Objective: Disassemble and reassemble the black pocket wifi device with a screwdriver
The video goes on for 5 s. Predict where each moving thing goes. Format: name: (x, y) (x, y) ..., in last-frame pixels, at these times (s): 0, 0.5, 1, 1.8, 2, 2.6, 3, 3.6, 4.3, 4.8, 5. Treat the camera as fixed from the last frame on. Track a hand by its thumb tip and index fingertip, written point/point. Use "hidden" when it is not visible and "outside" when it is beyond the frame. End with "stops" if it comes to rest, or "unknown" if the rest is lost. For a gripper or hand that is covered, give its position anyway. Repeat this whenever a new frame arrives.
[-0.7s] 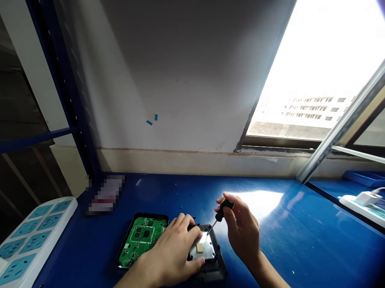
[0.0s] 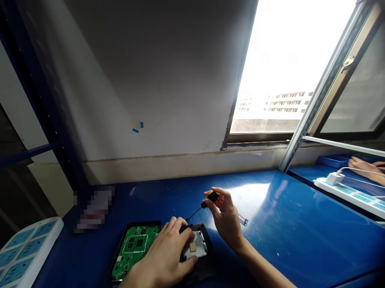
black and yellow screwdriver: (208, 202) (217, 199) (219, 203) (216, 206) (216, 206) (216, 206) (214, 209) (213, 214) (210, 215) stops
left hand: (193, 262)/(196, 242) (193, 260)/(196, 242) (191, 252)/(193, 234) (196, 257)/(203, 250) (197, 258)/(205, 251) (197, 255)/(206, 249) (197, 256)/(205, 251) (190, 244)/(192, 229) (194, 286)/(194, 228) stops
right hand: (207, 198)/(211, 190) (219, 193)/(221, 183) (218, 193)/(220, 183) (214, 196)/(215, 185) (214, 196)/(215, 185) (213, 197)/(214, 186) (211, 203)/(212, 188) (217, 211)/(211, 196) (214, 212)/(209, 197) stops

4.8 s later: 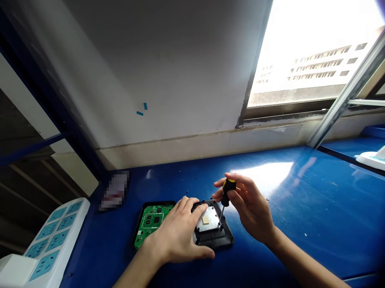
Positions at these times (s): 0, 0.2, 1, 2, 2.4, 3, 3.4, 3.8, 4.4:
black and yellow screwdriver: (227, 194) (227, 194) (230, 198) (230, 198) (230, 198) (229, 198) (231, 202) (227, 198) (228, 201)
right hand: (231, 192)/(225, 177) (230, 191)/(226, 177) (227, 193)/(228, 178) (225, 195)/(227, 177) (240, 193)/(226, 179) (237, 195)/(229, 175) (223, 201)/(224, 187) (231, 194)/(227, 175) (222, 197)/(227, 178)

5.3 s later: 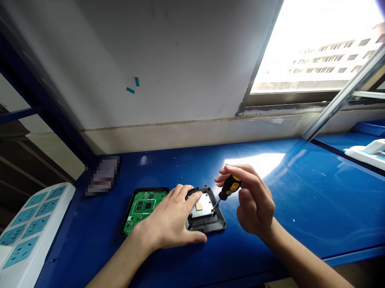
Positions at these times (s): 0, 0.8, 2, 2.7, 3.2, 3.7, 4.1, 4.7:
black and yellow screwdriver: (227, 190) (227, 190) (226, 188) (225, 189) (225, 186) (227, 186) (233, 167) (227, 167)
left hand: (206, 242)/(203, 194) (206, 242)/(203, 194) (207, 243)/(204, 194) (206, 242)/(204, 194) (207, 242)/(204, 194) (206, 242)/(203, 193) (207, 244)/(203, 195) (212, 256)/(202, 193)
right hand: (239, 188)/(227, 170) (219, 185)/(223, 169) (219, 183)/(223, 165) (227, 184)/(223, 171) (224, 181)/(222, 168) (228, 182)/(226, 167) (235, 162)/(239, 150) (230, 164)/(231, 153)

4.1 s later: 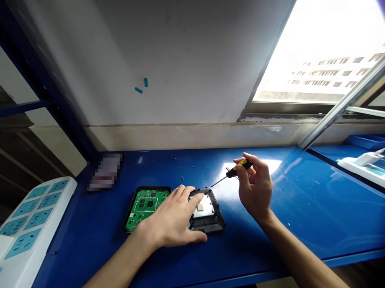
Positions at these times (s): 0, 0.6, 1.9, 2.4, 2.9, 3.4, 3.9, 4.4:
black and yellow screwdriver: (235, 170) (230, 170) (221, 178) (221, 178) (226, 178) (224, 180) (224, 184) (215, 185)
black wifi device cover with metal plate: (204, 211) (209, 215) stops
left hand: (207, 243)/(205, 196) (213, 255)/(203, 194) (204, 251)/(197, 211) (202, 249)/(198, 211) (202, 248)/(198, 216) (201, 247)/(198, 218) (203, 250)/(198, 218) (202, 250)/(196, 214)
right hand: (238, 166)/(242, 154) (233, 168)/(234, 157) (227, 168)/(226, 160) (227, 168)/(225, 160) (232, 169)/(231, 160) (229, 173)/(229, 163) (228, 181)/(231, 169) (219, 183)/(217, 166)

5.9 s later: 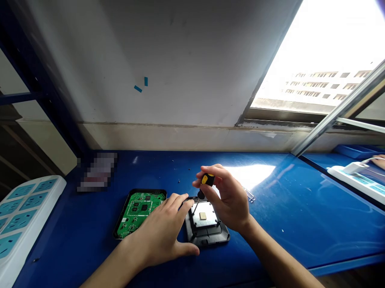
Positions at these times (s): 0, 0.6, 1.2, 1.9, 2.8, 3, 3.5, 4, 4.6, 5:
black and yellow screwdriver: (204, 187) (204, 188) (207, 190) (206, 190) (205, 190) (208, 192) (205, 190) (207, 193) (205, 194) (208, 196)
right hand: (202, 185)/(201, 170) (209, 186)/(203, 167) (216, 187)/(202, 171) (213, 186)/(202, 171) (208, 184)/(203, 166) (196, 186)/(200, 178) (206, 186)/(203, 168) (213, 187)/(202, 173) (214, 189)/(204, 169) (198, 193)/(200, 185)

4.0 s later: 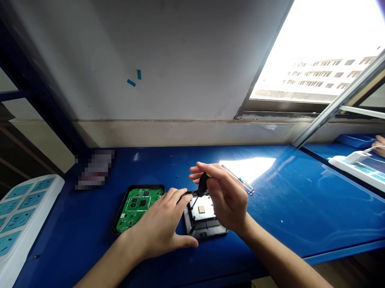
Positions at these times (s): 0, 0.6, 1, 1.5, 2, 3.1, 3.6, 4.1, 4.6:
left hand: (195, 246)/(193, 199) (195, 246)/(195, 201) (196, 245)/(193, 203) (195, 246)/(191, 201) (195, 240)/(192, 202) (195, 240)/(193, 200) (195, 239)/(190, 207) (195, 241)/(192, 205) (196, 240)/(192, 204)
right hand: (209, 180)/(196, 166) (210, 183)/(198, 162) (194, 187)/(195, 178) (194, 184)/(195, 178) (192, 185)/(195, 175) (191, 187)/(191, 173) (200, 185)/(193, 176) (205, 188)/(192, 174) (194, 185)/(195, 176)

